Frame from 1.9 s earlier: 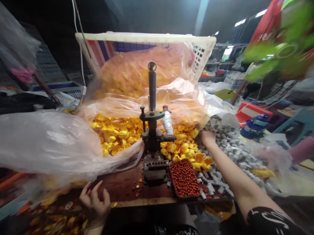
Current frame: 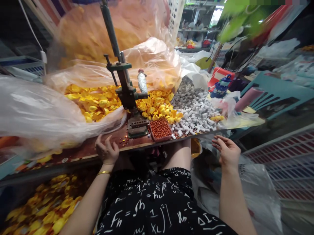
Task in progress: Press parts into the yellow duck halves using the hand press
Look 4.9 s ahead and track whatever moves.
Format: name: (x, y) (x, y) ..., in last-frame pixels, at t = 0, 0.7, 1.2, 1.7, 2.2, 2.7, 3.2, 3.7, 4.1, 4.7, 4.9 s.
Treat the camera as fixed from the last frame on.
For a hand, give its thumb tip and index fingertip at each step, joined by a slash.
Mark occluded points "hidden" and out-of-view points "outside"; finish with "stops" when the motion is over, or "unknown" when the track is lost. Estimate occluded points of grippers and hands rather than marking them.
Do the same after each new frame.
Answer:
yellow duck shell: hidden hidden hidden hidden hidden hidden (122, 123) (130, 127) (122, 127) (128, 126) (128, 125)
yellow duck shell: hidden hidden hidden hidden hidden hidden (104, 118) (111, 117) stops
small grey wind-up motor: hidden hidden hidden hidden (153, 109) (144, 122) (133, 132) (130, 135) (124, 132) (125, 128) (125, 127)
left hand: (115, 142)/(111, 135) (115, 144)/(112, 137) (113, 144)/(112, 138) (113, 144)/(112, 138) (105, 111)/(103, 113) (113, 114)/(108, 115) (121, 130)/(121, 123) (126, 136)/(127, 126) (126, 133)/(126, 130) (127, 127)/(128, 126) (127, 128)/(127, 126)
right hand: (217, 138)/(217, 137) (203, 136)/(204, 135) (190, 123)/(191, 122) (177, 103)/(177, 104) (154, 109)/(155, 108) (145, 119)/(147, 120) (134, 128)/(141, 129) (129, 130)/(139, 132) (151, 124)/(150, 126) (133, 129)/(132, 130) (133, 129)/(132, 131)

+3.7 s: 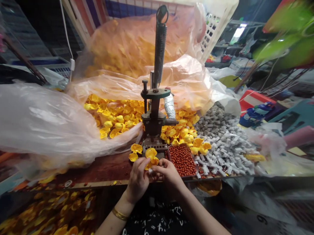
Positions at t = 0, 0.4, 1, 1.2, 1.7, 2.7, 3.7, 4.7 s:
yellow duck shell: (152, 159) (140, 154) (148, 156) (148, 155) (149, 142) hidden hidden hidden
yellow duck shell: (135, 153) (135, 153) (135, 153) (135, 153) (135, 153) (135, 153) (141, 161) (146, 167)
small grey wind-up motor: (150, 170) (142, 161) (145, 158) (145, 158) (149, 144) hidden hidden hidden
small grey wind-up motor: hidden hidden hidden hidden hidden hidden (195, 132) (151, 171)
left hand: (144, 168)/(149, 159) (145, 163)/(144, 158) (148, 159)/(148, 154) (148, 161)/(147, 155) (150, 145)/(152, 140) (101, 158)/(100, 159) (141, 161)/(139, 151) (145, 165)/(145, 149)
right hand: (151, 166)/(160, 165) (174, 153)/(172, 156) (155, 162)/(154, 164) (155, 163)/(153, 165) (167, 129)/(167, 133) (200, 119)/(199, 120) (196, 130)/(194, 124) (149, 170)/(151, 165)

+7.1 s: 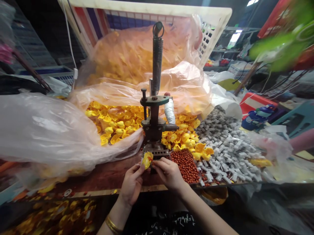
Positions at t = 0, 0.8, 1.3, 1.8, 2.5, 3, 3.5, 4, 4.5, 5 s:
tape-wrapped press lever: (170, 111) (173, 100) (169, 111) stops
yellow duck shell: (148, 160) (154, 149) (127, 156) hidden hidden hidden hidden hidden hidden hidden
yellow duck shell: hidden hidden hidden hidden hidden hidden (145, 165) (147, 173) (146, 165) (147, 161)
small grey wind-up motor: (144, 162) (151, 151) (122, 161) hidden hidden hidden hidden hidden hidden hidden
small grey wind-up motor: hidden hidden hidden hidden (188, 145) (176, 155) (155, 171) (150, 171) (147, 171) (145, 163)
left hand: (146, 165)/(147, 162) (153, 153)/(154, 154) (125, 169)/(122, 165) (129, 130)/(128, 128) (117, 136)/(117, 129) (118, 137)/(116, 134) (140, 169)/(147, 158) (145, 175)/(150, 163) (154, 175)/(152, 168) (145, 163)/(145, 160)
right hand: (155, 166)/(150, 164) (174, 85)/(168, 93) (185, 103)/(181, 105) (197, 131)/(198, 132) (187, 146)/(186, 139) (179, 158)/(176, 156) (159, 173)/(152, 170) (156, 181)/(146, 180) (168, 165)/(165, 163) (175, 158)/(172, 161)

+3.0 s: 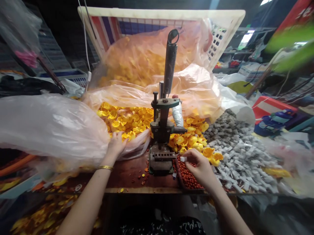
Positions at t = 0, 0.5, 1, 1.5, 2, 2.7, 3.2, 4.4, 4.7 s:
yellow duck shell: hidden (153, 166) (154, 174) (153, 166) (155, 163) (156, 163) (155, 146) hidden hidden
small grey wind-up motor: (184, 159) (162, 173) (158, 173) (154, 172) (152, 165) hidden hidden hidden hidden
left hand: (126, 137)/(124, 134) (148, 170)/(155, 159) (152, 176)/(158, 164) (161, 177)/(159, 170) (153, 164)/(152, 161) (151, 162)/(154, 162) (158, 151)/(159, 150) unknown
right hand: (186, 162)/(184, 159) (167, 175)/(160, 172) (163, 183)/(154, 182) (175, 167)/(172, 166) (182, 161)/(179, 164) (162, 169)/(160, 170) (176, 159)/(176, 161) (211, 123)/(209, 124) unknown

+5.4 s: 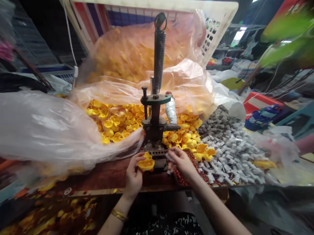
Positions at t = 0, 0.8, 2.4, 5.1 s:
yellow duck shell: (146, 163) (149, 162) (135, 151) hidden
small grey wind-up motor: (169, 157) hidden (135, 158) hidden
left hand: (144, 165)/(145, 159) (146, 169)/(148, 159) (141, 158)/(137, 154) (94, 155)/(93, 156)
right hand: (169, 151)/(169, 151) (158, 173)/(152, 170) (174, 171)/(166, 173) (209, 121)/(208, 123)

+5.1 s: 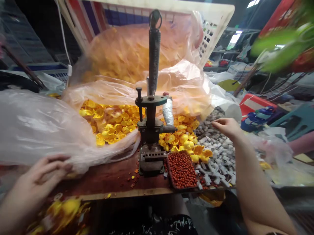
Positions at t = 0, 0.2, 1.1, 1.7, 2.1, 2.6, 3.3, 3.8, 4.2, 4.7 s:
yellow duck shell: hidden hidden (118, 153) (145, 181) (144, 180) (133, 170) (132, 173) (146, 169) (133, 162) (143, 162)
small grey wind-up motor: hidden hidden (178, 162) (164, 172) (155, 179) (144, 187) (148, 182) (140, 176) (134, 172) hidden
left hand: (87, 159)/(87, 160) (109, 137)/(107, 133) (109, 160)/(117, 157) (136, 181)/(153, 174) (135, 179)/(153, 172) (126, 170)/(135, 158) (132, 180)/(133, 167) (143, 179)/(149, 166) (139, 172)/(139, 160) (141, 167)/(142, 163)
right hand: (206, 123)/(206, 124) (203, 139)/(201, 138) (176, 165)/(172, 160) (151, 187)/(146, 184) (151, 184)/(148, 186) (162, 174)/(158, 176) (150, 184)/(146, 179) (146, 188)/(140, 184) (178, 170)/(174, 171) (163, 167)/(159, 166)

